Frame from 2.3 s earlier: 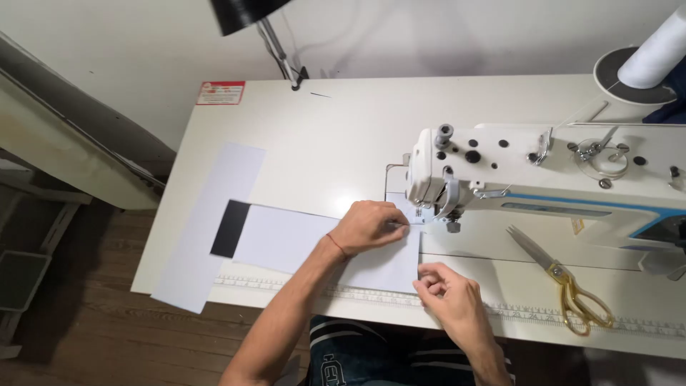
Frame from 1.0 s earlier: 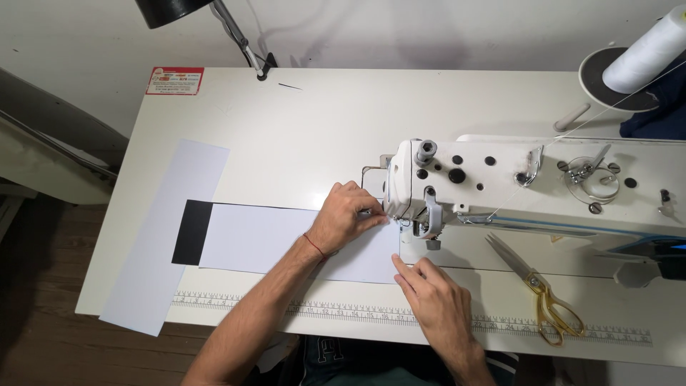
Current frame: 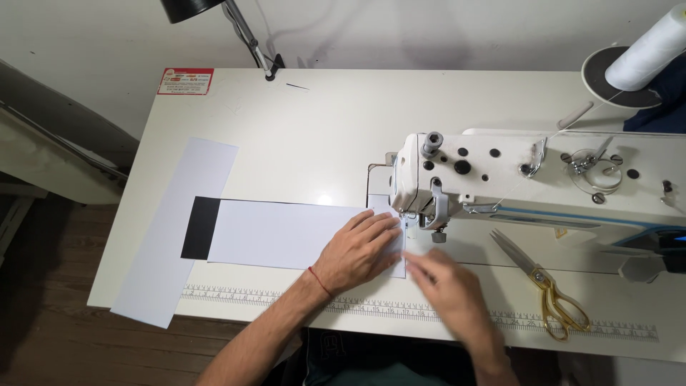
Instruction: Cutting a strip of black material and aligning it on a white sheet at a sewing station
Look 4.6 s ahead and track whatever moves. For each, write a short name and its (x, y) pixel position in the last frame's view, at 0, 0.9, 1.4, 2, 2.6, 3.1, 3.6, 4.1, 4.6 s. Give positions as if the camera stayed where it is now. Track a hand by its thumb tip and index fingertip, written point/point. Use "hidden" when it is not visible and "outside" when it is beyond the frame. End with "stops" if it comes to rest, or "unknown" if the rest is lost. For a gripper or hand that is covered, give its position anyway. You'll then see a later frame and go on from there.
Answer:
black fabric strip with white panel: (292, 234) (293, 236) (296, 237) (296, 235) (297, 227) (298, 225) (297, 222) (298, 217) (298, 211)
left hand: (402, 254)/(400, 231) (404, 266)/(401, 227) (405, 269)/(401, 228) (404, 265)/(401, 226) (402, 257)/(395, 220) (404, 253)/(397, 217) (402, 250)/(395, 213) (401, 245)/(391, 206) (402, 236)/(394, 200)
right hand: (409, 272)/(403, 254) (593, 283)/(628, 270) (606, 283)/(606, 273) (617, 301)/(659, 279) (629, 310)/(656, 286) (492, 310)/(487, 287) (401, 284)/(403, 256) (403, 270)/(402, 250) (403, 263)/(402, 244)

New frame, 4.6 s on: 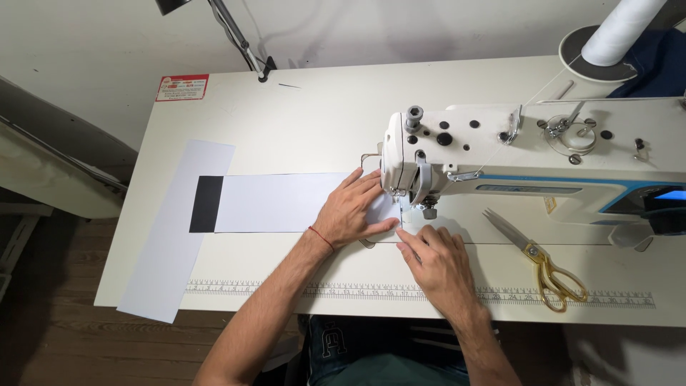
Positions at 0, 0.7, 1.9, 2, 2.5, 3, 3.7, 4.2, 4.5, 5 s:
black fabric strip with white panel: (296, 203) (296, 197) (296, 186) (296, 183) (298, 180) stops
gold-handled scissors: (536, 255) (536, 255) (536, 255) (536, 255) (536, 255) (536, 255) (536, 255) (536, 255) (538, 255) (547, 283)
left hand: (398, 221)/(389, 187) (393, 220)/(394, 184) (391, 207)/(395, 171) (391, 205)/(392, 173) (391, 201)/(392, 169) (390, 198)/(392, 165) (385, 194)/(388, 166) (387, 195)/(389, 166) (389, 188)/(393, 154) (397, 162)/(391, 142)
right hand: (401, 247)/(399, 229) (397, 241)/(399, 227) (576, 252)/(606, 231) (575, 254)/(608, 232) (576, 254)/(614, 233) (578, 254)/(613, 236) (586, 253)/(594, 241) (593, 263)/(614, 249) (555, 294)/(560, 273) (591, 319)/(593, 266)

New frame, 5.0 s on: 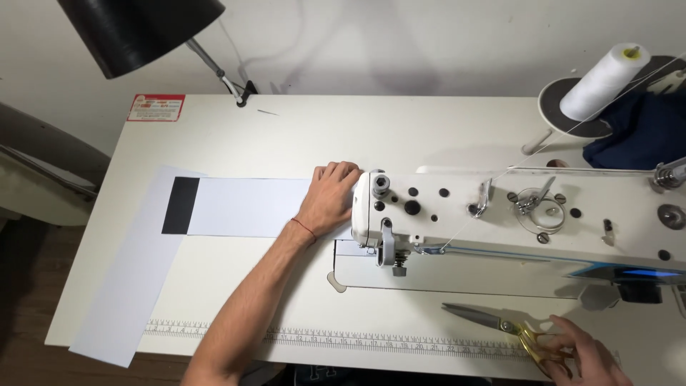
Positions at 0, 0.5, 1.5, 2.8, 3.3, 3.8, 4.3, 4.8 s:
black fabric strip with white panel: (268, 207) (225, 225) (217, 230) (222, 234) (222, 232) (227, 230) (240, 217) (139, 266)
white fabric strip: (139, 261) (139, 261) (139, 261) (139, 261) (139, 261) (139, 261) (139, 261) outside
gold-handled scissors: (511, 328) (407, 352) (288, 257) hidden (526, 290) (516, 271) hidden hidden
left hand: (367, 199)/(363, 178) (319, 187)/(309, 185) (269, 166)/(272, 165) (173, 124)/(180, 111) (168, 262)/(155, 221) (127, 292)/(99, 240) (134, 271)/(117, 254) outside
right hand: (553, 366)/(557, 313) (412, 375)/(403, 385) (300, 262)/(285, 288) unknown

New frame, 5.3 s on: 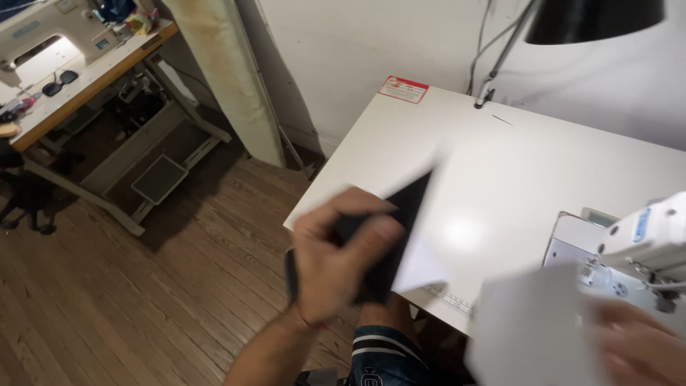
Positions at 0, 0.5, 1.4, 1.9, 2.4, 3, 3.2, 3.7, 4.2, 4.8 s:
black fabric strip with white panel: (402, 231) (424, 344) (381, 310) (403, 368) (407, 370) (363, 268) (389, 189) (370, 218) stops
white fabric strip: (531, 332) (477, 300) (443, 267) (443, 269) (446, 268) (435, 225) (484, 235) (486, 257) (505, 255) (488, 249)
left hand: (397, 226)/(390, 212) (457, 279)/(456, 239) (414, 223)/(410, 228) (409, 226)/(414, 226) (406, 221)/(411, 225) (449, 155)/(441, 147) (569, 193)/(549, 180) (562, 283)/(561, 277) (563, 279)/(558, 276) (563, 270)/(553, 266)
right hand: (514, 379)/(555, 323) (477, 308)/(480, 273) (525, 218)/(530, 199) (532, 222)/(538, 205) (538, 225)/(539, 212) (490, 256)/(498, 259) (535, 275)/(544, 294) (558, 345)/(572, 322) (561, 348)/(561, 317) (561, 336)/(568, 302)

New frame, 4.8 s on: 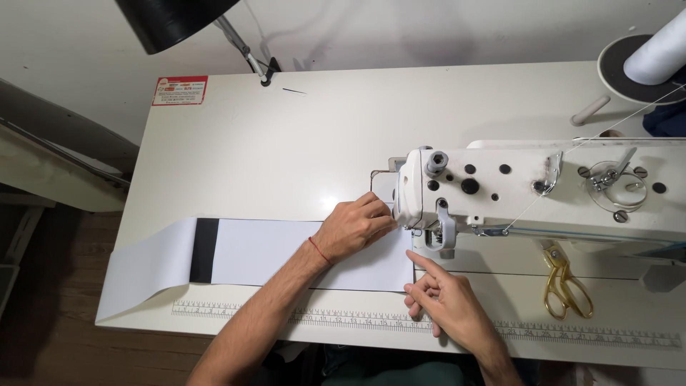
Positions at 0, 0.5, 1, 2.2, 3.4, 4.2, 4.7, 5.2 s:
black fabric strip with white panel: (205, 251) (202, 248) (202, 248) (196, 262) (197, 253) (197, 249) (197, 246) (201, 238)
white fabric strip: (305, 254) (304, 250) (302, 249) (301, 259) (303, 253) (303, 249) (303, 244) (305, 235)
left hand: (393, 226)/(387, 224) (393, 224)/(391, 219) (392, 223)/(390, 220) (399, 290)/(399, 244) (398, 284)/(398, 240) (396, 281)/(397, 234) (397, 276)/(398, 230) (397, 263)/(396, 220)
right hand: (408, 292)/(408, 252) (406, 289)/(407, 250) (406, 289)/(407, 250) (473, 299)/(478, 283) (591, 287)/(597, 287) (592, 293)/(611, 289) stops

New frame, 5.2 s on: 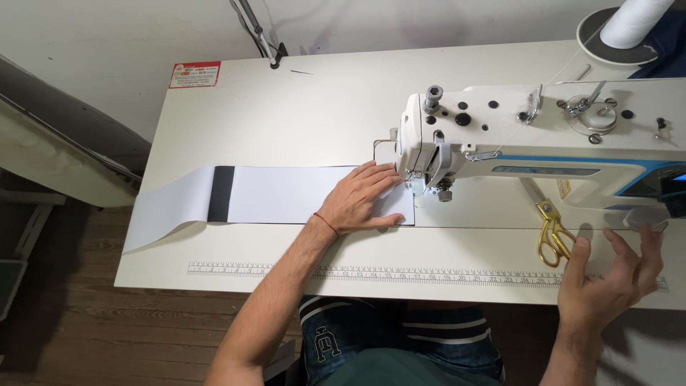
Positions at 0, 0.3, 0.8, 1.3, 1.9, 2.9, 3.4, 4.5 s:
black fabric strip with white panel: (221, 194) (222, 189) (224, 178) (227, 168) (228, 162) (232, 158) (233, 157) (145, 237)
white fabric strip: (317, 195) (317, 189) (317, 178) (318, 170) (318, 163) (322, 162) (321, 159) (237, 200)
gold-handled scissors: (548, 216) (548, 216) (548, 216) (548, 216) (548, 216) (552, 229) (546, 265) (348, 213)
left hand: (404, 219)/(402, 180) (402, 213)/(396, 176) (401, 197)/(401, 167) (400, 189)/(400, 164) (397, 182)/(402, 150) (404, 184)/(402, 160) (401, 179)/(409, 153) (294, 140)/(296, 139)
right hand: (586, 238)/(605, 233) (586, 237)/(603, 233) (586, 239)/(606, 233) (587, 238)/(612, 234) (581, 239)/(628, 228) (566, 271)/(572, 246) (566, 300)/(574, 265) (347, 216)/(339, 237)

